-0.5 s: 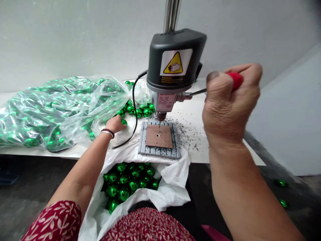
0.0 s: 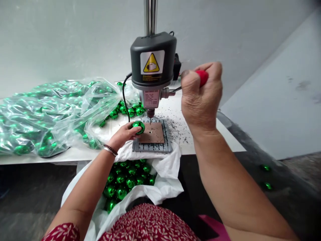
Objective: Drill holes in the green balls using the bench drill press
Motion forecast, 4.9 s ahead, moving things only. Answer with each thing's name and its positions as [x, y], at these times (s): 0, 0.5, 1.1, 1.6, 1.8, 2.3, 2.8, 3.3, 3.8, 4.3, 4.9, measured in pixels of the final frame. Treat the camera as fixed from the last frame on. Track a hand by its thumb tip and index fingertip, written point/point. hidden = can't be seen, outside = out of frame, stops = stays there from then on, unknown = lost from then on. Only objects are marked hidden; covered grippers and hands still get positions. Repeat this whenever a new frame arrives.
shiny green ball: [138, 127] [148, 127] [151, 129] [151, 130] [151, 129] [151, 129] [147, 132] hidden hidden hidden hidden
shiny green ball: [114, 114] [114, 114] [114, 114] [114, 114] [114, 114] [114, 114] [114, 114] [114, 114] [118, 115] [139, 126] [148, 128]
drill press lever with red knob: [201, 78] [201, 77] [200, 79] [198, 92] [197, 97] [192, 111] [200, 67] [203, 68] [204, 69] [202, 70] [201, 71]
left hand: [142, 128]/[141, 126] [151, 129]/[148, 126] [154, 134]/[149, 123] [155, 134]/[149, 123] [154, 134]/[149, 123] [154, 134]/[149, 123] [153, 136]/[150, 127] [122, 137]/[123, 132] [122, 119]/[118, 114] [142, 130]/[141, 124] [152, 132]/[149, 125]
right hand: [184, 70]/[190, 78] [186, 68]/[191, 78] [184, 70]/[190, 79] [185, 86]/[188, 91] [185, 89]/[188, 95] [182, 106]/[183, 108] [186, 60]/[190, 70] [187, 57]/[190, 68] [188, 61]/[190, 71] [186, 61]/[191, 73] [185, 62]/[192, 73]

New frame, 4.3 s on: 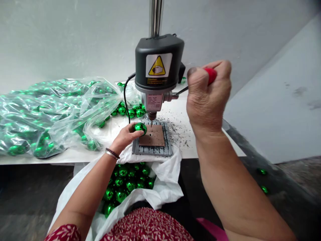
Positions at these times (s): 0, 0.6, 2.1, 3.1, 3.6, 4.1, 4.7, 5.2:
shiny green ball: [140, 129] [149, 131] [151, 132] [125, 165] hidden hidden hidden hidden
shiny green ball: hidden hidden hidden hidden hidden [122, 108] [143, 129] [152, 129]
drill press lever with red knob: [209, 75] [205, 75] [201, 113] [213, 76] hidden hidden [208, 80] [207, 80]
left hand: [143, 132]/[142, 126] [153, 135]/[149, 127] [155, 137]/[151, 126] [127, 172]/[132, 156] [129, 113]/[130, 111] [128, 112]/[125, 112] [146, 131]/[144, 127] [152, 134]/[148, 125]
right hand: [194, 65]/[197, 77] [192, 66]/[198, 77] [188, 105]/[190, 108] [194, 72]/[198, 78] unknown

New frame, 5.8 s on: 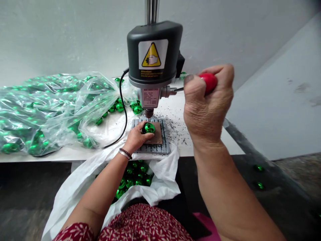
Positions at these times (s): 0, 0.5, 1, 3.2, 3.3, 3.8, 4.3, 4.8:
shiny green ball: [149, 129] [148, 130] [147, 130] [143, 122] stops
drill press lever with red knob: [208, 83] [200, 104] [192, 118] [194, 41] stops
clear plastic bag of green balls: [56, 112] [56, 112] [56, 112] [56, 112] [56, 112] [39, 121] [42, 122] [33, 123]
left hand: [152, 134]/[148, 122] [152, 135]/[148, 123] [152, 135]/[149, 124] [74, 137]/[68, 127] [66, 131]/[52, 117] [56, 131]/[59, 129] [90, 141]/[81, 140] [97, 145]/[93, 142]
right hand: [191, 75]/[197, 82] [188, 97]/[192, 100] [181, 111]/[184, 112] unknown

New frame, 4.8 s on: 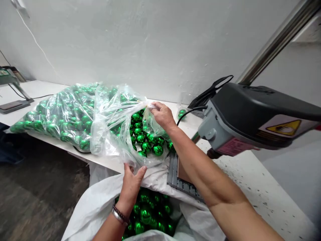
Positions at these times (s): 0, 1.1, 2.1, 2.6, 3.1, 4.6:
clear plastic bag of green balls: [95, 122] [104, 125] [113, 125] stops
left hand: [145, 165]/[134, 157] [159, 179]/[163, 163] [215, 218]/[216, 210] unknown
right hand: [149, 108]/[147, 107] [172, 139]/[173, 130] [209, 225]/[217, 215] [197, 239]/[201, 230] outside outside

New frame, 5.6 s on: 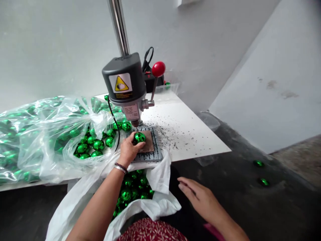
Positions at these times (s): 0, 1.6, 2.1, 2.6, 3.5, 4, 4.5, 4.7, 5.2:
shiny green ball: [139, 139] [142, 139] [142, 139] [142, 139] [142, 139] [142, 139] [142, 140] [141, 140] [109, 185]
drill press lever with red knob: [159, 69] [159, 69] [158, 82] [157, 98] [152, 119] [154, 126] [156, 111] [156, 86] [159, 86]
left hand: [144, 143]/[138, 133] [145, 142]/[140, 134] [145, 142]/[140, 134] [145, 142]/[140, 134] [146, 142]/[140, 135] [146, 143]/[140, 135] [146, 143]/[140, 136] [144, 144]/[139, 137] [111, 192]/[114, 171]
right hand: [180, 185]/[175, 179] [145, 76]/[154, 82] unknown

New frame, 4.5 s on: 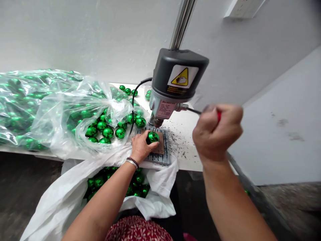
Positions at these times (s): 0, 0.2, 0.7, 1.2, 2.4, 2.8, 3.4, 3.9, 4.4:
shiny green ball: [152, 139] [152, 139] [113, 174] hidden hidden hidden hidden hidden hidden
shiny green ball: [120, 133] [120, 133] [120, 133] [123, 132] [147, 135] [150, 135] [153, 137] stops
drill press lever with red knob: [217, 116] [225, 89] [225, 89] [225, 91] [223, 93] [222, 94] [222, 100] [215, 117] [211, 124]
left hand: [157, 143]/[151, 134] [155, 144]/[151, 135] [115, 182]/[120, 162] [120, 136]/[124, 128] [151, 138]/[147, 130] [153, 141]/[150, 130] [156, 143]/[153, 131] stops
right hand: [206, 109]/[204, 111] [219, 75]/[213, 86] [217, 76]/[211, 84] [217, 81]/[211, 86] [220, 82]/[212, 88] [216, 83]/[213, 89] [216, 90]/[210, 95] [206, 107]/[206, 109] [202, 115]/[204, 117]

